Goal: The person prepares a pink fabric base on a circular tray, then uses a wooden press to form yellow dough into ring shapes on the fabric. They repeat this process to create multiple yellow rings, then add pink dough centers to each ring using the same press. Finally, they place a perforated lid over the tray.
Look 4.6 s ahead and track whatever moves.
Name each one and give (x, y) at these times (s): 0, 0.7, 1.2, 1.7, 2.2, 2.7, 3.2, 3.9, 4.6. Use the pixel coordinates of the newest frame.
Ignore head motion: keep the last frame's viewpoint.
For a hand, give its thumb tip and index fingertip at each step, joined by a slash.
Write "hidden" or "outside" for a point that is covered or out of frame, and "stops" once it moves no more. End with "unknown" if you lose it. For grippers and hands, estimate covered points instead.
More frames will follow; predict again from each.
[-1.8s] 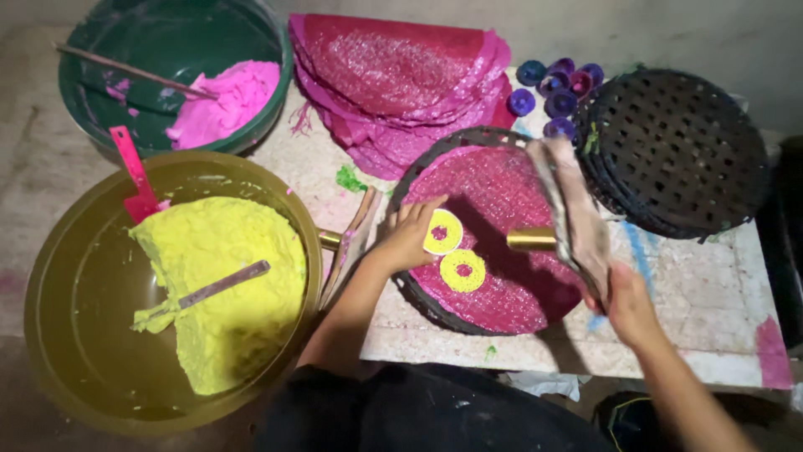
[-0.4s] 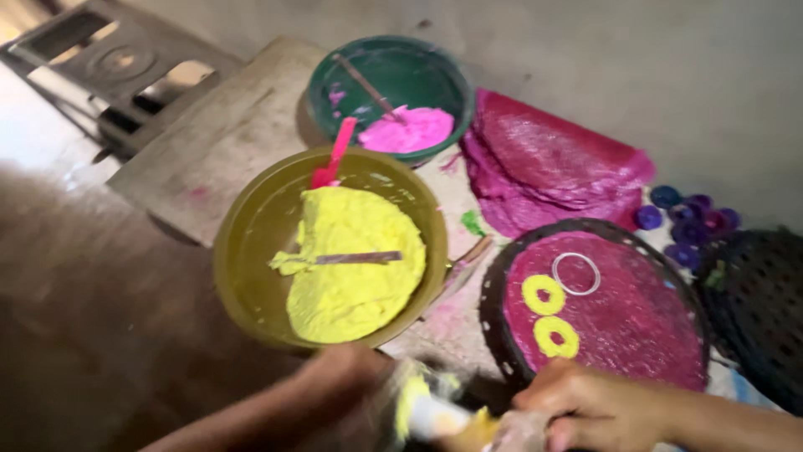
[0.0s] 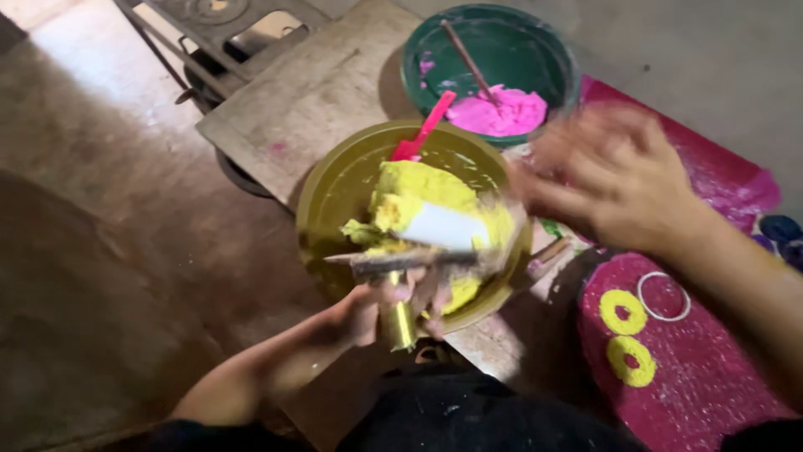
wooden dough press with brass barrel: (408, 257) (310, 197) (425, 254) (416, 246) (418, 237) (410, 235) (377, 205) (383, 178) (583, 303)
flat wooden dough stick: (427, 236) (451, 229) (556, 282) (564, 238) (548, 244) (559, 241) (478, 220) (447, 250) (391, 209)
left hand: (424, 300)/(438, 288) (318, 200)/(307, 185) (445, 272)/(441, 240) (437, 259)/(438, 223) (428, 250)/(433, 206) (419, 242)/(417, 199) (399, 214)/(384, 177) (388, 191)/(371, 154) (531, 329)/(539, 295)
right hand: (540, 207)/(535, 179) (498, 235)/(480, 232) (497, 284)/(474, 262) (544, 258)/(506, 238) (519, 271)/(492, 235) (565, 264)/(532, 239) (522, 256)/(496, 210) (467, 272)/(458, 242) (728, 276)/(771, 183)

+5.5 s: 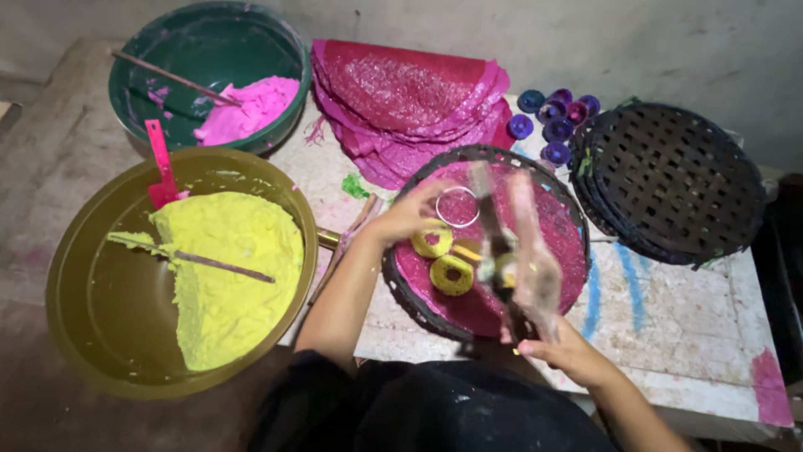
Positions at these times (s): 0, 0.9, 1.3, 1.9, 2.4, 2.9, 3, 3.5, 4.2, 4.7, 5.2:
wooden dough press with brass barrel: (517, 261) (597, 262) (532, 270) (475, 236) (480, 237) (471, 246) (483, 249) (589, 255) (618, 271) (589, 275) (580, 278)
white plastic ring: (457, 206) (462, 247) (458, 260) (458, 260) (458, 260) (459, 260) (459, 260) (459, 260) (450, 232) (445, 240) (452, 256)
left hand: (443, 236)/(445, 201) (438, 275)/(442, 253) (447, 239)/(458, 217) (391, 183)/(409, 187) (403, 188)/(417, 194) (399, 191)/(416, 198) (417, 197)/(436, 199) (457, 288)/(463, 222) (421, 262)/(389, 224) (432, 280)/(441, 258) (427, 301)/(427, 286)
right hand: (522, 350)/(508, 321) (568, 335)/(562, 303) (579, 314)/(532, 331) (516, 249)/(532, 296) (512, 248)/(523, 271) (507, 262)/(519, 296) (528, 266)/(537, 297) (644, 292)/(581, 309) (662, 318)/(587, 317) (636, 321)/(562, 321) (620, 323)/(554, 324)

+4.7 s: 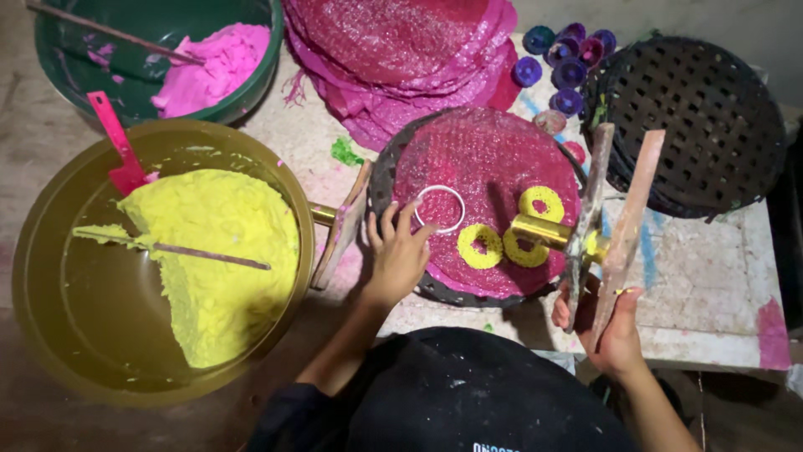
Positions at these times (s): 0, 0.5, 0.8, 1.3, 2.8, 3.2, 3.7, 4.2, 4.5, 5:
wooden dough press with brass barrel: (595, 241) (584, 244) (596, 240) (539, 232) (446, 204) (461, 223) (598, 230) (521, 246) (436, 416) (318, 428)
white plastic ring: (439, 208) (445, 232) (445, 232) (445, 232) (445, 232) (445, 232) (447, 240) (435, 192) stops
left hand: (426, 249)/(435, 226) (421, 270)/(420, 253) (420, 279)/(424, 261) (421, 261)/(422, 238) (359, 153)/(380, 168) (371, 170)/(392, 188) (446, 269)/(444, 202) (499, 319)/(533, 248) (460, 416)/(484, 399) (220, 414)/(228, 392)
right hand: (643, 291)/(563, 289) (625, 291)/(554, 292) (633, 288)/(560, 287) (595, 266)/(544, 288) (479, 215)/(492, 220) (503, 231)/(512, 245) (649, 277)/(594, 291) (558, 320)/(557, 295) outside/(513, 365) (407, 441)/(418, 398)

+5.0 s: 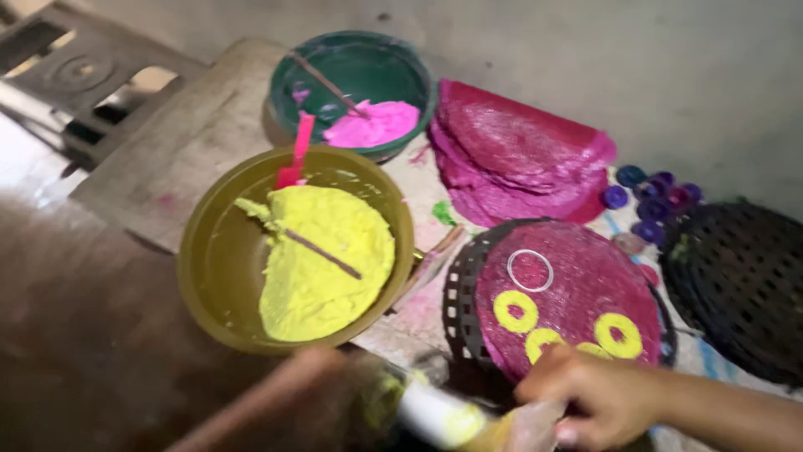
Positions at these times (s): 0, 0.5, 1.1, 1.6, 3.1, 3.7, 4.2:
wooden dough press with brass barrel: (445, 412) (227, 259) (201, 275) (204, 279) (254, 236) (291, 255) (158, 240)
flat wooden dough stick: (307, 244) (313, 234) (320, 223) (339, 289) (344, 261) (370, 238) (296, 255)
left hand: (350, 380)/(358, 364) (250, 290)/(254, 282) (228, 281)/(205, 265) (235, 287)/(208, 270) (286, 244)/(259, 216) (307, 267)/(291, 235) (235, 263)/(225, 244)
right hand: (544, 434)/(549, 407) (310, 222)/(303, 190) (328, 222)/(324, 220) (353, 302)/(320, 292) (366, 279)/(350, 257) (348, 260)/(333, 249) (333, 274)/(307, 247)

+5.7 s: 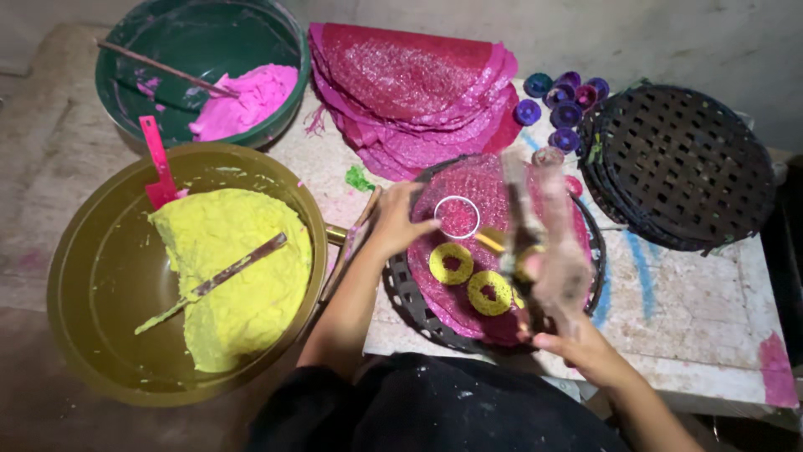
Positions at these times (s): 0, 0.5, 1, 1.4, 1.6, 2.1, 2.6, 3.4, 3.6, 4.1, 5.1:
wooden dough press with brass barrel: (540, 257) (590, 252) (586, 243) (484, 275) (485, 247) (462, 242) (453, 231) (609, 238) (622, 234) (491, 233) (441, 191)
white plastic ring: (457, 217) (457, 217) (448, 249) (452, 251) (452, 251) (452, 251) (452, 251) (457, 254) (449, 213) (447, 216) (442, 223)
left hand: (439, 235)/(424, 191) (423, 279)/(384, 247) (437, 290)/(447, 267) (383, 203)/(436, 180) (383, 188)/(414, 183) (375, 194)/(390, 201) (366, 181)/(381, 187) (456, 283)/(450, 216) (452, 248)/(438, 185) (405, 163)/(437, 156) (354, 145)/(372, 160)
right hand: (540, 342)/(528, 307) (568, 327)/(562, 292) (565, 315)/(558, 281) (536, 284)/(504, 321) (531, 249)/(526, 298) (499, 248)/(522, 289) (485, 245)/(491, 256) (672, 276)/(595, 286) (679, 279)/(598, 287) (537, 233)/(536, 280) (472, 201)/(486, 214)

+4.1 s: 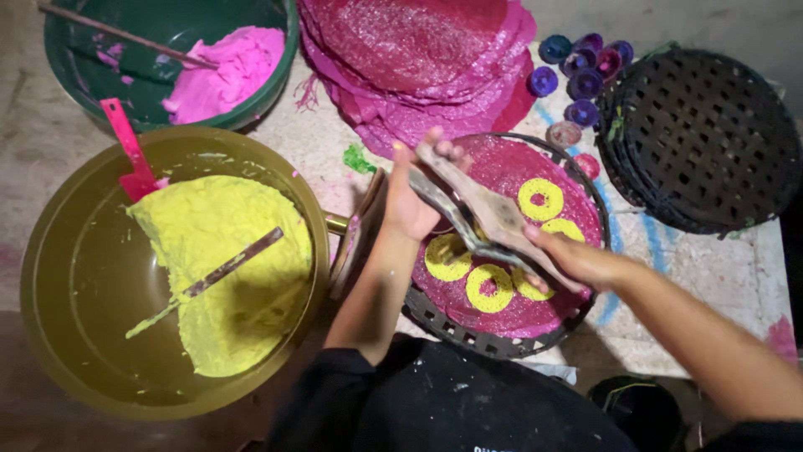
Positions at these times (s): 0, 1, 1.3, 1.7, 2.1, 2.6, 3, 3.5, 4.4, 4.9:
wooden dough press with brass barrel: (487, 223) (435, 175) (451, 188) (585, 177) (656, 258) (479, 337) (440, 437) (140, 387) (27, 310) (8, 317)
flat wooden dough stick: (211, 279) (211, 279) (211, 279) (211, 279) (211, 279) (211, 279) (211, 279) (211, 279) (154, 220) (194, 254)
white plastic ring: (441, 203) (436, 209) (433, 205) (429, 199) (472, 201) (472, 221) stops
left hand: (395, 145)/(431, 138) (341, 121)/(360, 140) (364, 135)/(390, 144) (444, 218)/(413, 170) (479, 230)/(462, 171) (490, 341)/(507, 315) (387, 431)/(387, 427) (108, 449)/(170, 414) (67, 301)/(27, 289) (50, 297)/(6, 288)
right hand: (535, 224)/(532, 272) (468, 187)/(483, 200) (496, 195)/(507, 215) (618, 226)/(576, 244) (674, 316)/(611, 307) (547, 400)/(569, 359) outside/(487, 426) (268, 310)/(287, 285) (181, 214)/(174, 213) (216, 254)/(174, 254)

